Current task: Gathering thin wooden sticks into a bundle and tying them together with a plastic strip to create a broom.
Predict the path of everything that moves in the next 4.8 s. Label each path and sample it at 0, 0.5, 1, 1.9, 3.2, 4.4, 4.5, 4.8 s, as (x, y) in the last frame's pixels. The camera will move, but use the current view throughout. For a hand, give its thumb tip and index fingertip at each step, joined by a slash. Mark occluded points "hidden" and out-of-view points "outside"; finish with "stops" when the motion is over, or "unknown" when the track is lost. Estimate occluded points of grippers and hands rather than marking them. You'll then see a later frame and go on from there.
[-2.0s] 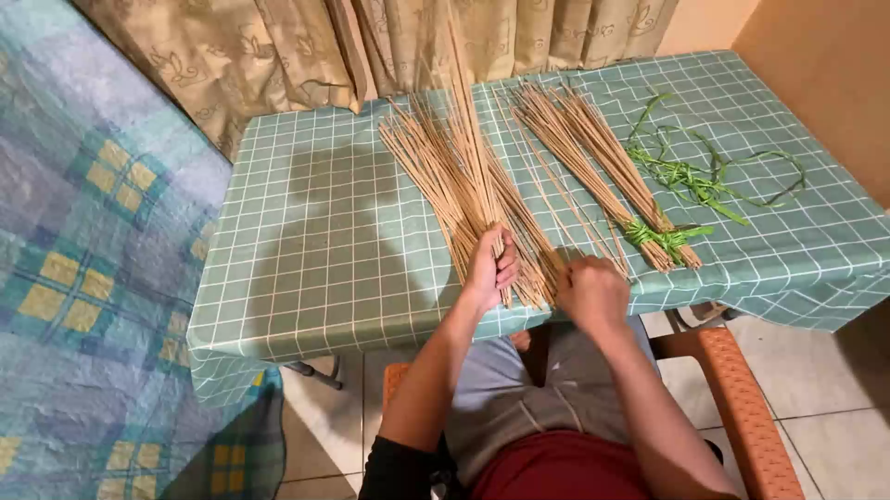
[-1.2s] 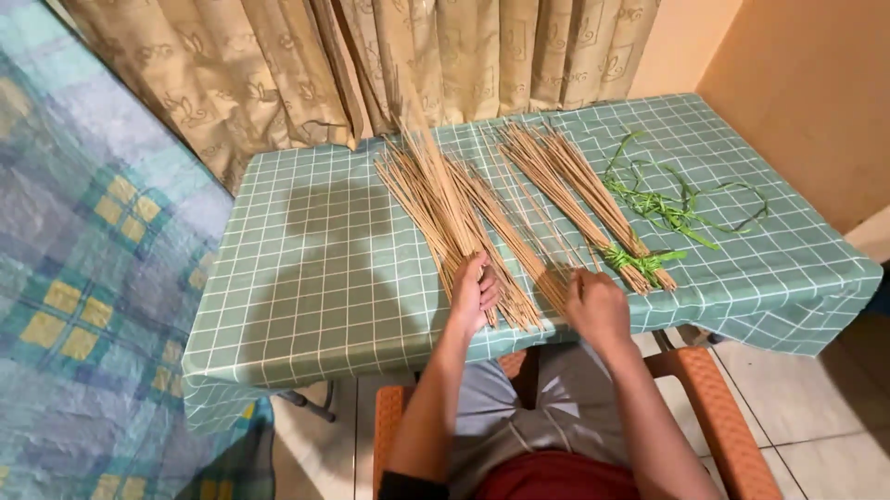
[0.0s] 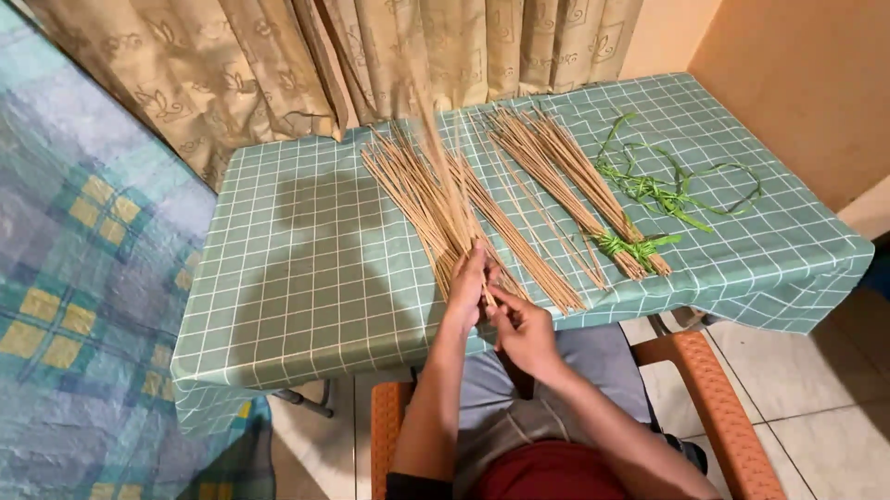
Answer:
left hand: (479, 239)/(491, 262) (479, 241)/(488, 259) (453, 237)/(480, 252) (455, 238)/(480, 254) (458, 238)/(483, 252) (447, 242)/(485, 257) stops
right hand: (493, 310)/(490, 287) (508, 350)/(508, 325) (485, 313)/(497, 305) (547, 300)/(556, 290) (584, 259)/(582, 262) (569, 283)/(574, 281) (576, 278)/(577, 274) (602, 272)/(594, 245)

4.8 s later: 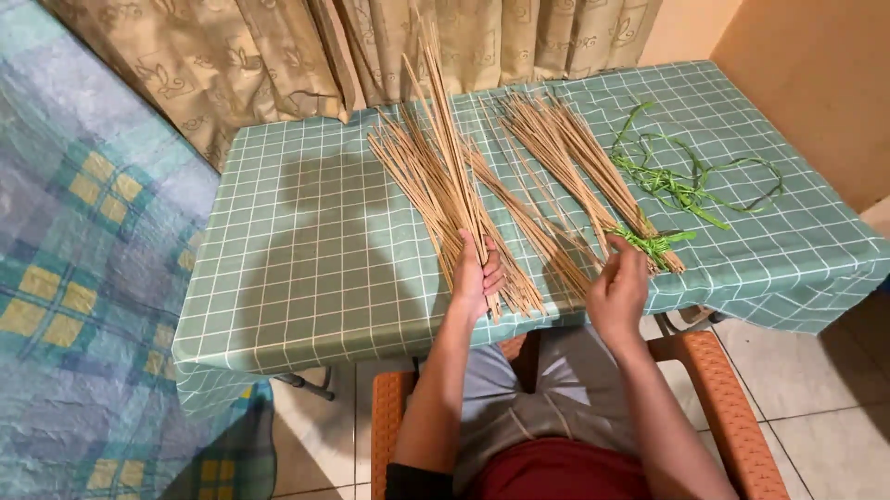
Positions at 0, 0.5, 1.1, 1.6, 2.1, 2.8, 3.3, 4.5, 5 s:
thin wooden stick: (587, 208) (450, 246) (457, 203) hidden hidden hidden hidden hidden hidden
left hand: (457, 231)/(492, 247) (494, 227)/(498, 247) (499, 230)/(500, 251) (455, 229)/(490, 242) (460, 229)/(491, 245) (477, 227)/(497, 246) (483, 229)/(495, 241) (465, 231)/(491, 247) (480, 228)/(503, 234)
right hand: (613, 267)/(607, 239) (521, 304)/(508, 277) (506, 309)/(503, 288) (498, 322)/(504, 302) (576, 282)/(586, 276) (537, 290)/(535, 280) (502, 333)/(504, 307) (611, 280)/(616, 264) (522, 274)/(521, 265)

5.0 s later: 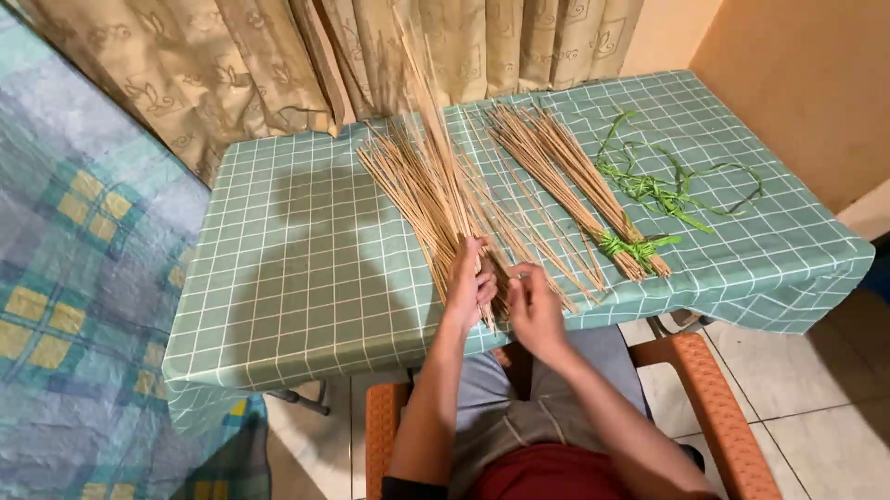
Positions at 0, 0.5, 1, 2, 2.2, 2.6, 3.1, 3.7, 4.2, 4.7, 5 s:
bundle of thin wooden sticks: (446, 181) (436, 196) (434, 193) (436, 202) (436, 201) (433, 199) (434, 194) (430, 186) (429, 201) (438, 190) (436, 190)
left hand: (468, 237)/(492, 243) (469, 241)/(489, 258) (442, 239)/(474, 258) (433, 243)/(474, 255) (431, 244)/(474, 255) (434, 244)/(474, 256) (436, 244)/(475, 256) (474, 236)/(487, 257) (473, 238)/(483, 265) (459, 237)/(477, 258) (460, 238)/(477, 260)
right hand: (511, 282)/(510, 273) (508, 305)/(501, 281) (502, 349)/(512, 330) (494, 333)/(499, 334) (506, 321)/(501, 322) (580, 289)/(583, 287) (598, 277)/(597, 261) (503, 320)/(491, 286) (496, 312)/(517, 287) (534, 313)/(518, 292) (526, 318)/(511, 261)

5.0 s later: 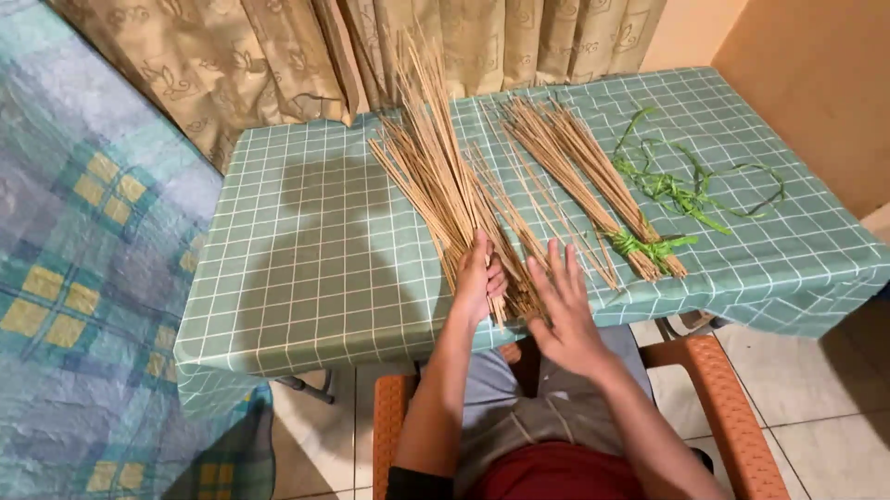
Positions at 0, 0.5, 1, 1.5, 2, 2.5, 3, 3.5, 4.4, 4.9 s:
bundle of thin wooden sticks: (453, 181) (455, 179) (452, 173) (454, 180) (456, 183) (430, 197) (435, 183) (432, 170) (506, 156) (478, 202)
thin wooden stick: hidden hidden (514, 204) (547, 198) hidden hidden hidden hidden hidden hidden
left hand: (476, 229)/(492, 253) (476, 229)/(492, 252) (478, 231)/(491, 253) (481, 231)/(492, 252) (482, 229)/(505, 244) (483, 229)/(496, 255) (494, 215)/(514, 250) (498, 211)/(499, 241) (579, 246)/(573, 257) (470, 225)/(503, 240)
right hand: (541, 313)/(529, 254) (518, 274)/(525, 274) (566, 252)/(568, 251) (607, 242)/(614, 240) (507, 311)/(509, 320) (510, 306)/(510, 307) (560, 278)/(551, 267) (535, 288)/(541, 284) (550, 310)/(539, 309) (565, 304)/(565, 290)

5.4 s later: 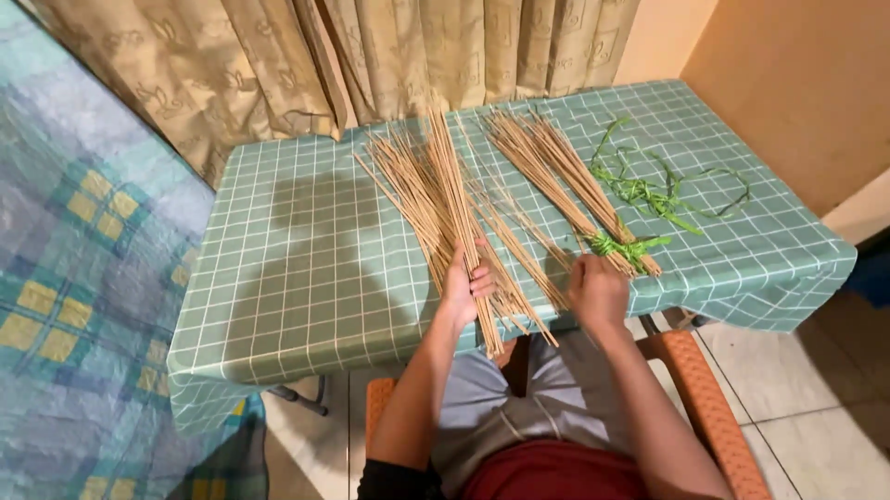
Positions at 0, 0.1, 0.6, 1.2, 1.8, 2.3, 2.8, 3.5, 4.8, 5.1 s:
left hand: (456, 239)/(484, 243) (455, 239)/(487, 241) (464, 234)/(489, 246) (468, 235)/(494, 254) (454, 236)/(484, 254) (452, 238)/(485, 254) (439, 240)/(477, 253) (443, 240)/(482, 249) (478, 237)/(494, 254) (478, 240)/(488, 260)
right hand: (576, 268)/(577, 267) (584, 266)/(583, 266) (500, 314)/(501, 311) (494, 329)/(499, 321) (493, 365)/(504, 349) (493, 355)/(507, 333) (500, 370)/(502, 340) (544, 291)/(561, 272) (499, 318)/(507, 319) (498, 324)/(507, 319)

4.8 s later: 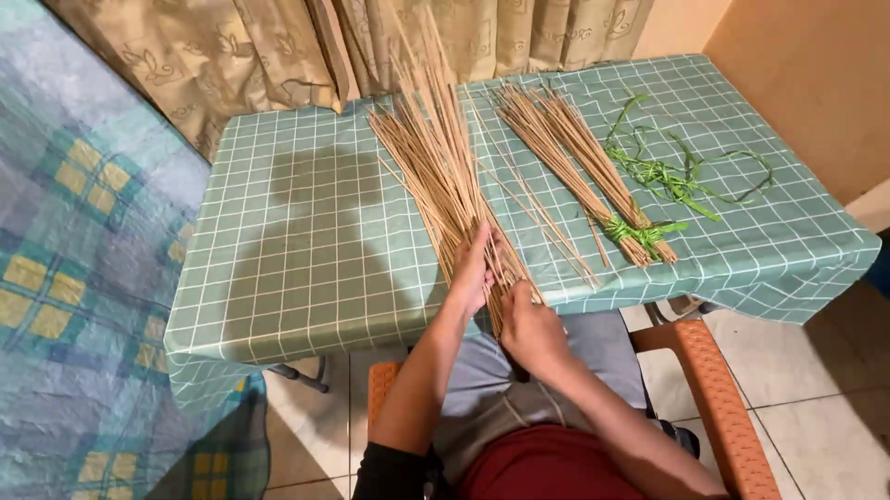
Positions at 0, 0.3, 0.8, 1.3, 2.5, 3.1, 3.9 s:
bundle of thin wooden sticks: (463, 194) (458, 202) (458, 207) (453, 207) (446, 202) (452, 190) (419, 211)
left hand: (485, 220)/(501, 237) (484, 222)/(495, 244) (473, 222)/(488, 245) (469, 220)/(484, 245) (464, 220)/(476, 242) (485, 228)/(481, 248) (509, 219)/(514, 243)
right hand: (504, 304)/(512, 305) (503, 310)/(512, 304) (523, 347)/(539, 334) (512, 340)/(524, 334) (497, 339)/(500, 287) (479, 315)/(506, 314) (545, 274)/(546, 258)

